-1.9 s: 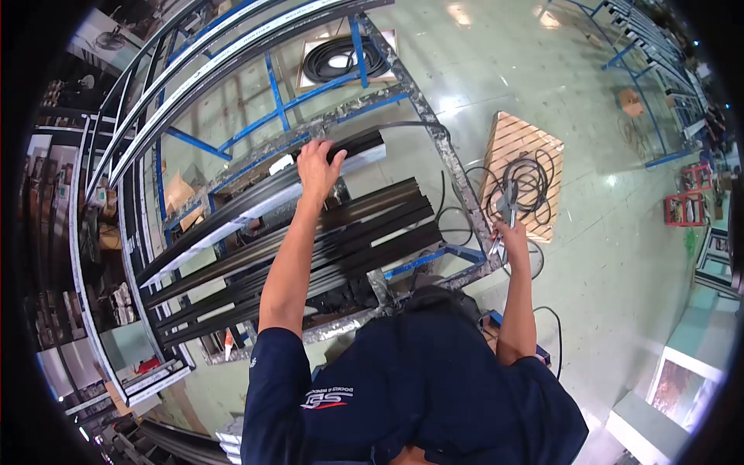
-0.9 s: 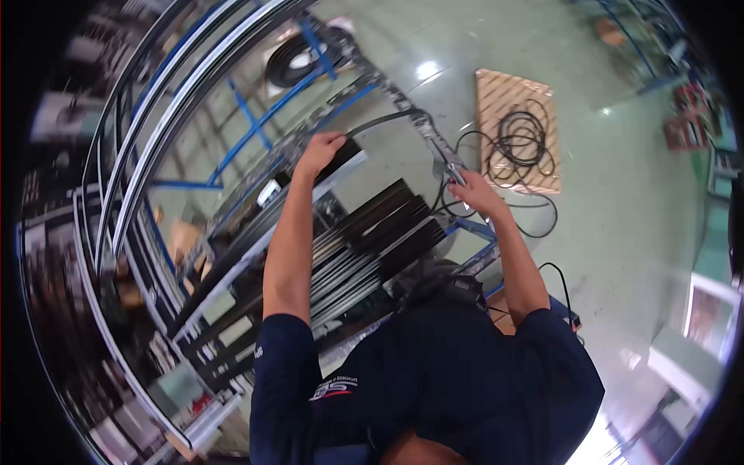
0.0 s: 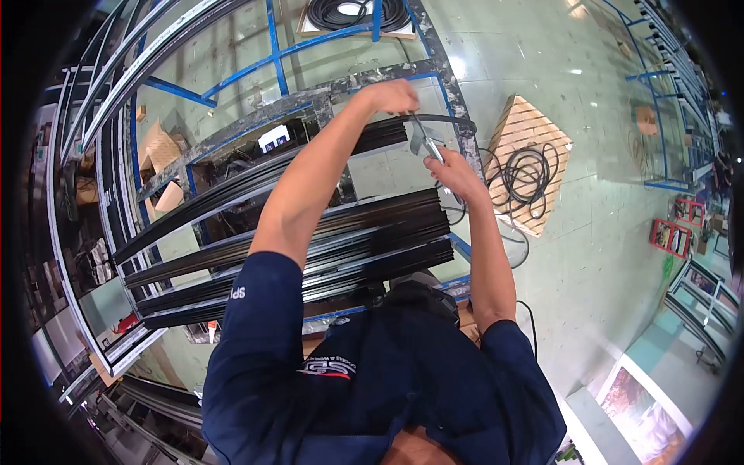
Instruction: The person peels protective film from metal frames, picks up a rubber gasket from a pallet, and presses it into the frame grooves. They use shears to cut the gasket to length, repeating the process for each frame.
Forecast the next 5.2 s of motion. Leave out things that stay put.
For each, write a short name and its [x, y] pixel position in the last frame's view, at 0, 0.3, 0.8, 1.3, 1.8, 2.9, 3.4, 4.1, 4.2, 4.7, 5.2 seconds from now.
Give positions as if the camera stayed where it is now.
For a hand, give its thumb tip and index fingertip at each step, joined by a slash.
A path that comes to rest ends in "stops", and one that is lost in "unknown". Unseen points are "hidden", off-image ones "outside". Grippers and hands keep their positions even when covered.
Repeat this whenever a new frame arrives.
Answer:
metal shears: [428, 144] [441, 155] [439, 108] [431, 105] [432, 101] [430, 156] [400, 151] stops
long black rubber gasket: [437, 117] [430, 117] [420, 118] [415, 117] [419, 115] [448, 119] [443, 122] [442, 121] [442, 120] [446, 120] [451, 121]
left hand: [418, 109]/[413, 112] [399, 121]/[401, 115] [400, 123]/[398, 117] [401, 123]/[397, 119] [401, 123]/[398, 117] [390, 120]/[389, 116] [386, 125]/[384, 121] [385, 123]/[383, 121] [386, 123]/[383, 120] [388, 122]/[384, 118] [392, 118]/[387, 117]
right hand: [428, 162]/[429, 161] [437, 172]/[437, 171] [431, 128]/[431, 115] [431, 123]/[430, 115] [431, 118]/[429, 107] [423, 174]/[416, 173] [394, 168]/[396, 172] [396, 168]/[401, 172] [397, 167]/[401, 170] [397, 163]/[401, 167] [399, 162]/[402, 165]

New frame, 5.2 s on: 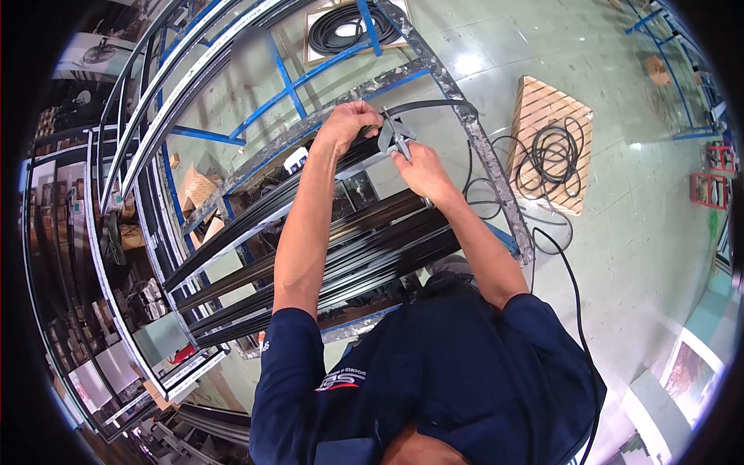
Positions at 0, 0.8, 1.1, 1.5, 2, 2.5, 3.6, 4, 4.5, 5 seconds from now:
metal shears: [398, 139] [475, 158] [449, 119] [323, 163] [226, 218] [230, 222] [232, 218] [228, 228] [222, 234] [224, 227]
long black rubber gasket: [428, 103] [441, 101] [316, 156] [180, 254] [188, 277] [194, 266] stops
left hand: [382, 117]/[378, 117] [405, 95]/[395, 105] [221, 188]/[222, 203] [122, 307]/[125, 304] [158, 305]/[159, 305] [161, 290]/[164, 292] [165, 292]/[166, 292] [168, 286]/[168, 286] [167, 288]/[167, 291] [170, 286]/[172, 287]
right hand: [396, 153]/[402, 157] [461, 180]/[460, 180] [435, 151]/[437, 144] [325, 188]/[331, 177] [234, 231]/[239, 223] [238, 238]/[244, 233] [238, 236]/[248, 226] [236, 244]/[241, 235] [227, 245]/[230, 238] [231, 237]/[231, 231]

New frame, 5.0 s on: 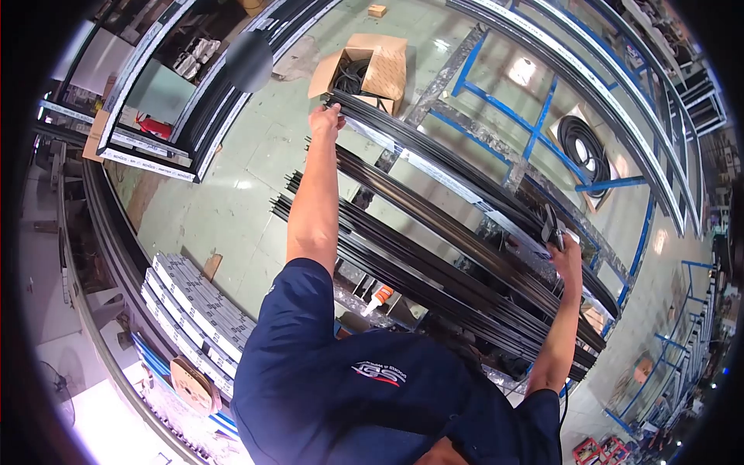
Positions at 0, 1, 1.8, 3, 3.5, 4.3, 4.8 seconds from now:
metal shears: [552, 230] [546, 234] [546, 235] [544, 233] [569, 283] [622, 334] [623, 328]
long black rubber gasket: [453, 165] [474, 178] [471, 174] [505, 203] [545, 252] [607, 306] [604, 303]
left hand: [339, 104]/[335, 107] [381, 122]/[353, 120] [380, 115]/[338, 101] [459, 164]/[457, 176] [493, 192]/[495, 202] [568, 245]/[577, 234] [581, 278]/[582, 274]
right hand: [550, 246]/[554, 242] [541, 249]/[546, 240] [541, 251]/[545, 245] [541, 248]/[549, 237] [567, 302]/[569, 290] [616, 345]/[613, 343] [619, 336]/[622, 331]

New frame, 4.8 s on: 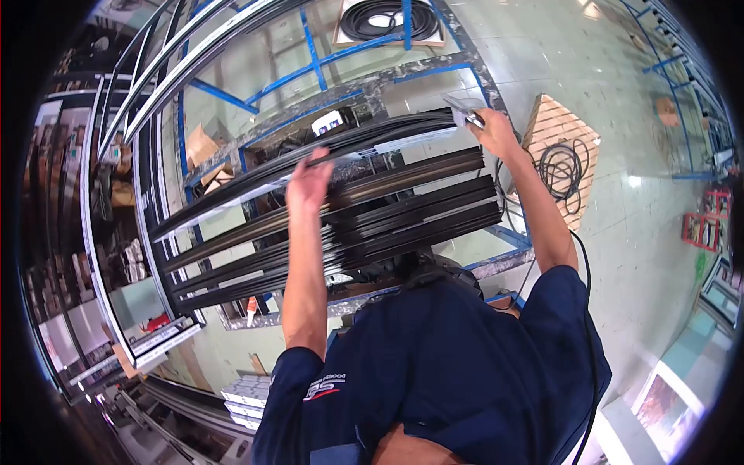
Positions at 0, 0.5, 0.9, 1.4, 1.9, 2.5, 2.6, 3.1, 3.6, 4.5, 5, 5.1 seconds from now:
metal shears: [464, 113] [475, 112] [467, 105] [457, 105] [456, 106] [455, 103] [457, 103] [463, 98] [321, 159] [339, 148] stops
long black rubber gasket: [372, 134] [388, 128] [387, 125] [377, 128] [349, 139] [311, 155] [304, 159] [287, 166] [248, 181] [214, 195] [208, 200] [207, 201]
left hand: [303, 160]/[314, 150] [386, 135]/[398, 134] [411, 141]/[411, 141] [448, 122]/[433, 109] [449, 125]/[433, 109] [373, 142]/[363, 116] [355, 148]/[344, 122] [286, 169]/[276, 144] [275, 176]/[269, 156] [196, 214]/[190, 196] [178, 225]/[166, 206] [174, 227]/[162, 210]
right hand: [470, 125]/[472, 117] [471, 125]/[475, 120] [468, 125]/[471, 118] [464, 122]/[465, 114] [454, 123]/[464, 121] [455, 125]/[463, 120] [456, 124]/[466, 119] [459, 120]/[468, 113] [327, 178]/[333, 166] [341, 163]/[351, 150] stops

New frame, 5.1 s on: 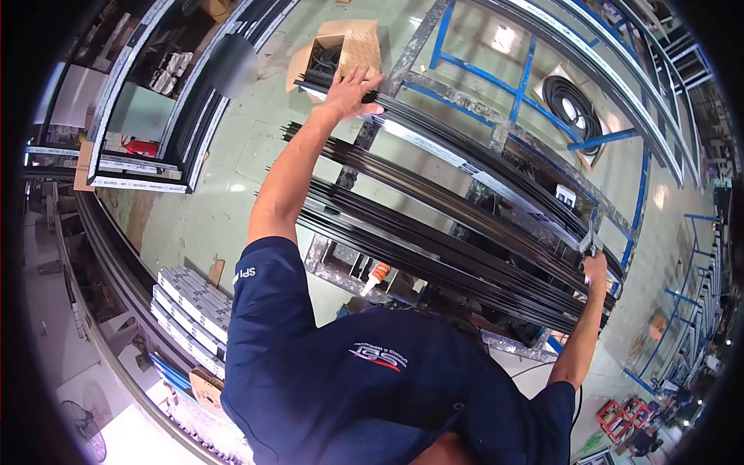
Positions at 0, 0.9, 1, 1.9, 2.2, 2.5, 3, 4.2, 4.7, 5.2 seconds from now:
metal shears: [591, 239] [573, 231] [568, 229] [557, 217] [533, 198] [488, 174] [465, 171] [552, 239] stops
long black rubber gasket: [463, 144] [443, 135] [441, 136] [428, 126] [436, 134] [444, 131] [425, 129] [495, 164] [453, 145] [451, 142]
left hand: [380, 112]/[382, 77] [367, 103]/[338, 90] [369, 106]/[339, 93] [310, 89]/[299, 84] [309, 87]/[302, 85] [307, 86]/[302, 83] [308, 86]/[302, 83] [304, 87]/[296, 82] stops
right hand: [587, 254]/[589, 253] [571, 248]/[571, 244] [567, 245]/[568, 241] [552, 233]/[558, 231] [529, 214]/[534, 212] [493, 196]/[496, 190] [468, 194]/[470, 182] [554, 254]/[556, 245] stops

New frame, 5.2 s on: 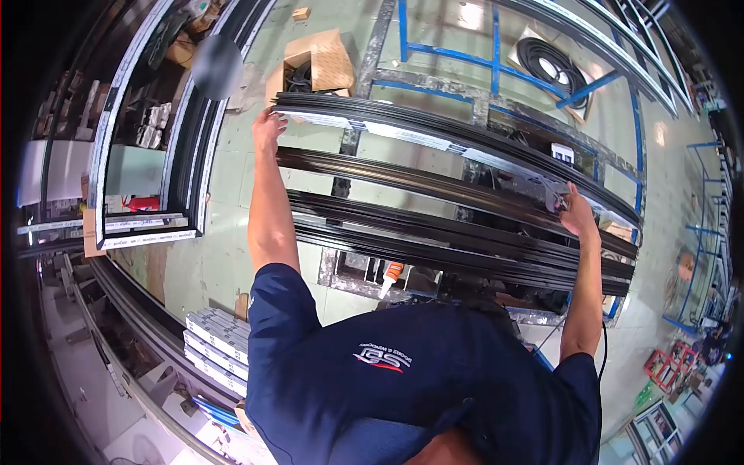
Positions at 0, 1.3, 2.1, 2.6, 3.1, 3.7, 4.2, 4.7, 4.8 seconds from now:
metal shears: [556, 196] [586, 219] [637, 228] [641, 219] [644, 219] [657, 226] [670, 228] [641, 271] [641, 268]
long black rubber gasket: [430, 127] [592, 193] [614, 210] [611, 203] [613, 205] [648, 230] [660, 249] [658, 262] [657, 262]
left hand: [278, 115]/[273, 107] [538, 191]/[558, 178] [541, 204]/[560, 179] [536, 203]/[549, 182] [552, 198]/[552, 177] [649, 234]/[646, 226] [654, 239]/[654, 233] [648, 254]/[650, 249] [647, 255]/[648, 250]
right hand: [565, 213]/[561, 203] [594, 234]/[592, 220] [641, 245]/[638, 237] [640, 231]/[641, 225] [643, 232]/[643, 229] [655, 239]/[654, 235] [668, 235]/[664, 234] [638, 279]/[631, 284] [637, 275]/[631, 281]

